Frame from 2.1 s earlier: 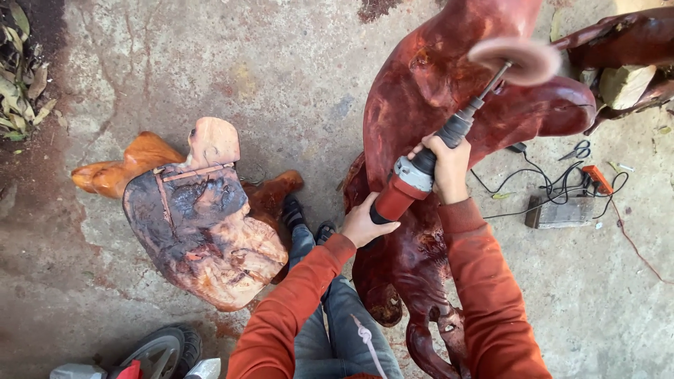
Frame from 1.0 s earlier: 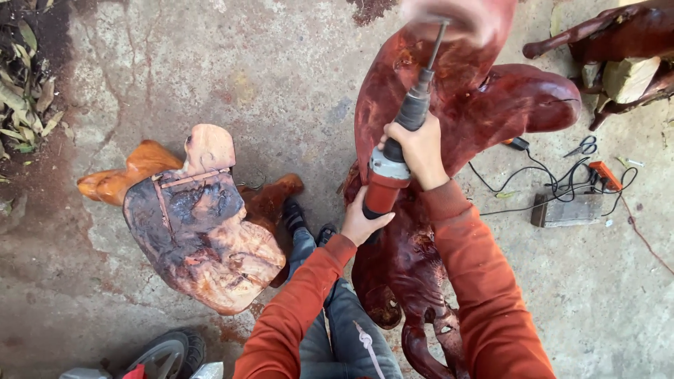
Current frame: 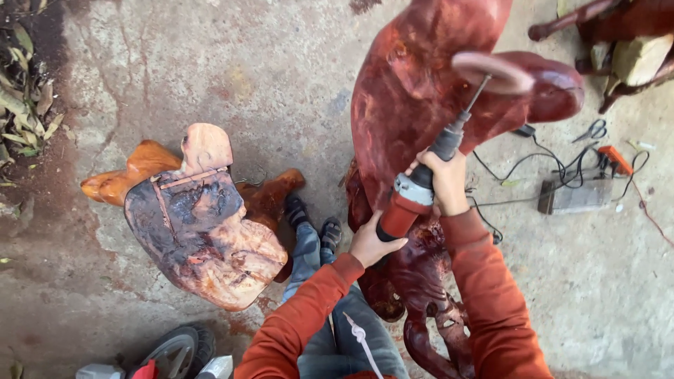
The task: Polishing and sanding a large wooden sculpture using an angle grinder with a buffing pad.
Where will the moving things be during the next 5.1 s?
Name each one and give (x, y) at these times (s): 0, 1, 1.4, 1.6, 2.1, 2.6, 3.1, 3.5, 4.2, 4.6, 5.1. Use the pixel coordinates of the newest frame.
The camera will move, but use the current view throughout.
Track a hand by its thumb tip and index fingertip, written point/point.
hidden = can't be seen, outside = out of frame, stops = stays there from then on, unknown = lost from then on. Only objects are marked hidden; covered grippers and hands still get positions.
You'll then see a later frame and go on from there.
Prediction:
red and black grinder with buffing pad: (419, 181) (457, 204) (442, 204) (421, 229) (374, 225) (383, 208) (359, 185) (370, 206) (366, 219) (356, 192) (349, 254)
left hand: (405, 240)/(392, 219) (412, 251)/(400, 220) (411, 257)/(396, 230) (399, 278)/(385, 253) (381, 281)/(365, 266) (382, 262)/(368, 246) (372, 240)/(356, 226) (375, 259)/(359, 241) (371, 273)/(356, 259) (368, 248)/(352, 236) (350, 307)/(340, 298)
right hand: (416, 156)/(417, 160) (473, 178)/(475, 179) (451, 174)/(456, 177) (422, 199)/(425, 203) (361, 206)/(366, 207) (375, 185)/(379, 187) (343, 166)/(348, 166) (360, 183)/(364, 185) (357, 197)/(361, 199) (340, 174)/(345, 174) (343, 231)/(346, 234)

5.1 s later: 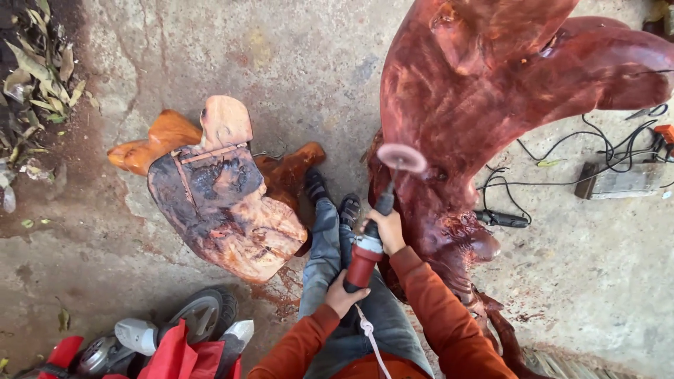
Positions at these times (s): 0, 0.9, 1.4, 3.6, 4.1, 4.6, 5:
red and black grinder with buffing pad: (371, 237) (392, 219) (358, 297) outside outside outside outside
left hand: (368, 289)/(359, 278) (397, 277)/(385, 269) (340, 311)/(336, 276) unknown
right hand: (366, 214)/(368, 218) (381, 197)/(386, 199) (351, 287)/(354, 288) outside outside outside outside

